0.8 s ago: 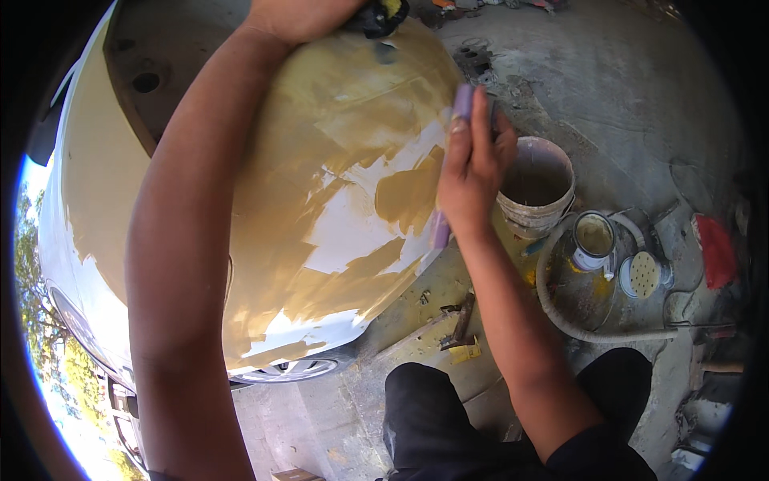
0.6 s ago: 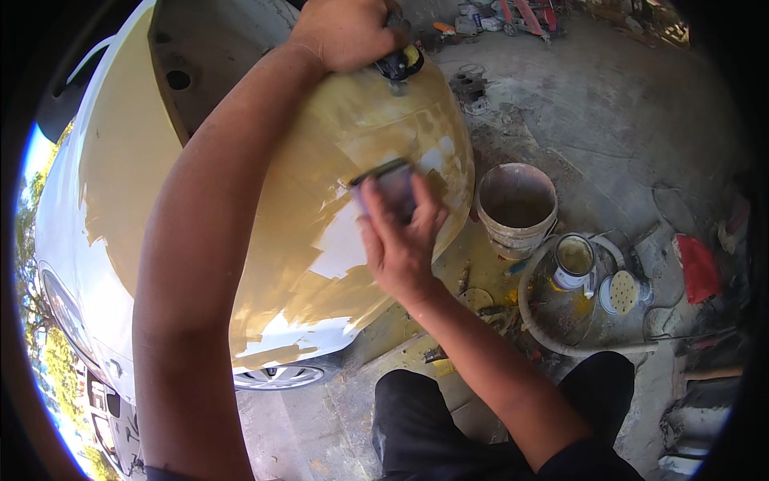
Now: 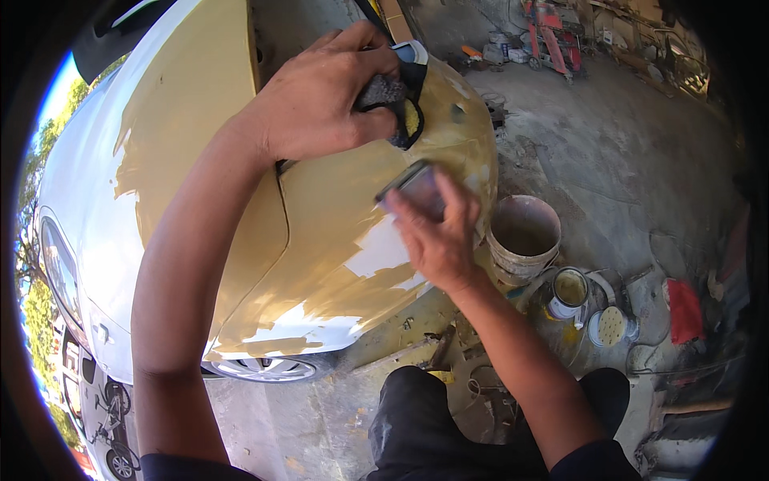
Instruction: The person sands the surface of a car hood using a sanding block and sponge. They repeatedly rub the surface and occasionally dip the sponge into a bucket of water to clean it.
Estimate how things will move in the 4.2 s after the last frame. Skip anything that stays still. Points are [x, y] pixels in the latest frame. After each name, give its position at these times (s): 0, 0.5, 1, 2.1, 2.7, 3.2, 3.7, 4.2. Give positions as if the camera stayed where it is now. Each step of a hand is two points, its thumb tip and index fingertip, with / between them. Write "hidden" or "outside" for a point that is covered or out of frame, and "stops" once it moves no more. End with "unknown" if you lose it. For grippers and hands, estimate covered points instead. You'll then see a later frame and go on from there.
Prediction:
purple sanding block: [419, 201] [422, 144] [421, 120] [340, 218] [377, 134] [348, 161] [326, 230] [328, 232]
yellow and black sponge: [394, 108] outside hidden hidden hidden hidden hidden hidden
left hand: [376, 111]/[381, 74] [308, 15]/outside [209, 0]/outside [217, 5]/outside [225, 3]/outside [225, 8]/outside [231, 9]/outside [234, 2]/outside
right hand: [400, 215]/[387, 192] [403, 168]/[393, 127] [391, 147]/[383, 102] [323, 226]/[307, 190] [355, 115]/[369, 65] [327, 145]/[334, 97] [305, 214]/[304, 170] [302, 211]/[310, 167]

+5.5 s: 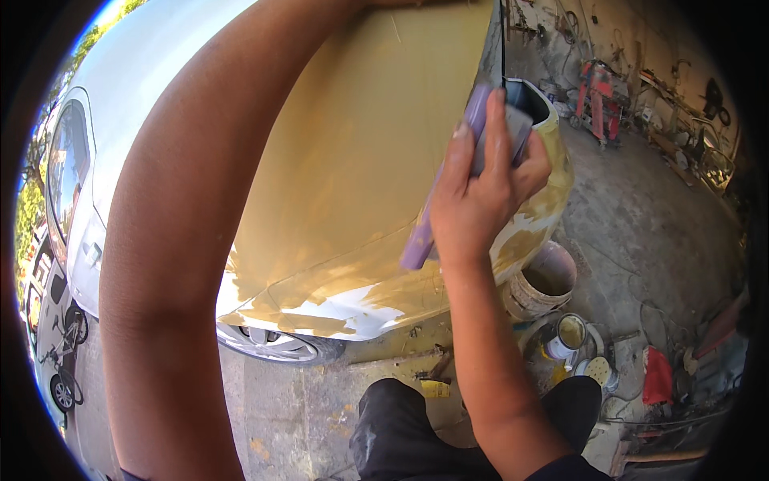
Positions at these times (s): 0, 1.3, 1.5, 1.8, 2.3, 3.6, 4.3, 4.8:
purple sanding block: [469, 174] [467, 181] [455, 215] [456, 226] [472, 219] [497, 160] [550, 191] [551, 188]
right hand: [446, 155]/[482, 118] [451, 165]/[484, 128] [434, 190]/[458, 150] [435, 219]/[438, 188] [453, 224]/[421, 222] [481, 195]/[449, 175] [530, 185]/[544, 153] [531, 172]/[555, 140]

